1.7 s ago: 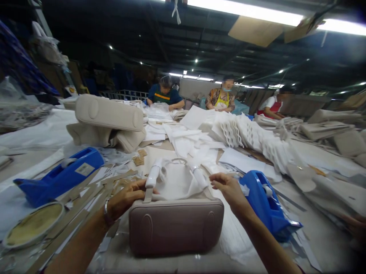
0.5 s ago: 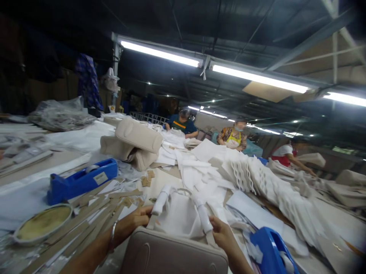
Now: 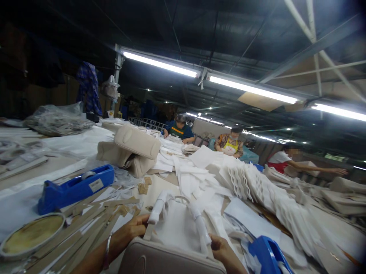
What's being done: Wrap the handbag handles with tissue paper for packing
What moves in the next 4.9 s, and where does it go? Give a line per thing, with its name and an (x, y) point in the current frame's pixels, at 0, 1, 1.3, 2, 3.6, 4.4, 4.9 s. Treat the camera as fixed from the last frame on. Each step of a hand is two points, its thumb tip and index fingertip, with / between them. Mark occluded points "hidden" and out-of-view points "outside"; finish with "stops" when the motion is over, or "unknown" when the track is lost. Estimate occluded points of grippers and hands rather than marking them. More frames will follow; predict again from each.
beige handbag with wrapped handles: (174, 251) (175, 266) (174, 265) (176, 268) (169, 262) (173, 266) (179, 270)
left hand: (152, 234)/(163, 224) (154, 231)/(163, 228) (154, 230)/(163, 226) (135, 248)/(145, 237) (156, 239)/(156, 236) (160, 241)/(159, 240) (140, 248)/(143, 230)
right hand: (202, 256)/(203, 251) (211, 260)/(200, 245) (209, 259)/(201, 249) outside/(218, 265) (205, 244)/(203, 226) (238, 265)/(230, 248) (209, 268)/(216, 238)

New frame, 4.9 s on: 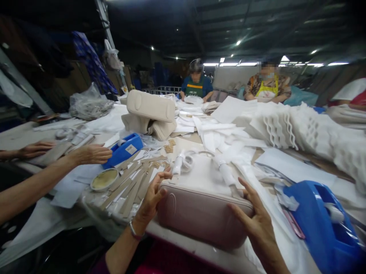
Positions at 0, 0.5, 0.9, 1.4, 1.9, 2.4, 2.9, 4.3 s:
beige handbag with wrapped handles: (203, 202) (200, 200) (200, 201) (200, 200) (198, 201) (200, 201) (201, 204) (198, 180)
left hand: (166, 187)/(169, 176) (177, 182)/(177, 175) (179, 180)/(179, 177) (205, 187)/(205, 187) (207, 189)/(207, 184) (206, 189)/(205, 186) (206, 190)/(204, 186) (204, 193)/(203, 185)
right hand: (233, 202)/(242, 181) (229, 196)/(236, 186) (226, 192)/(238, 182) (227, 191)/(234, 181) (218, 173)/(225, 161) (221, 172)/(226, 160) unknown

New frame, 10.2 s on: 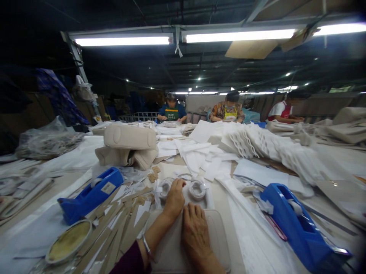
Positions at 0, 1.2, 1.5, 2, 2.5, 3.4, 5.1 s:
beige handbag with wrapped handles: (186, 228) (195, 215) (194, 215) (194, 217) (193, 214) (191, 211) hidden
left hand: (180, 189)/(187, 187) (184, 176)/(188, 177) (184, 176)/(187, 175) (180, 175)/(182, 176) (176, 176)/(177, 169) (177, 176)/(177, 170) unknown
right hand: (188, 218)/(183, 211) (195, 180)/(188, 178) (193, 177)/(186, 175) (190, 179)/(186, 175) (180, 178)/(176, 173) (169, 172)/(170, 176) (149, 163)/(150, 162)

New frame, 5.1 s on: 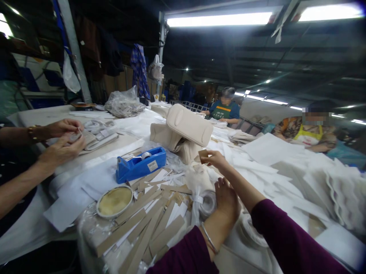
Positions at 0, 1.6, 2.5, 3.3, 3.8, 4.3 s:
beige handbag with wrapped handles: hidden outside (257, 272) (253, 273) (239, 247) (235, 235)
small brown hang tag: (203, 155) hidden (247, 183) (263, 197) hidden hidden

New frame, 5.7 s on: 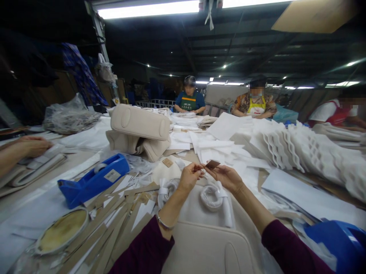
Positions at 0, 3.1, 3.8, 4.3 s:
beige handbag with wrapped handles: (206, 236) (205, 249) (204, 241) (200, 245)
right hand: (217, 169)/(209, 163) (191, 180)/(184, 172) outside (295, 228)/(275, 231)

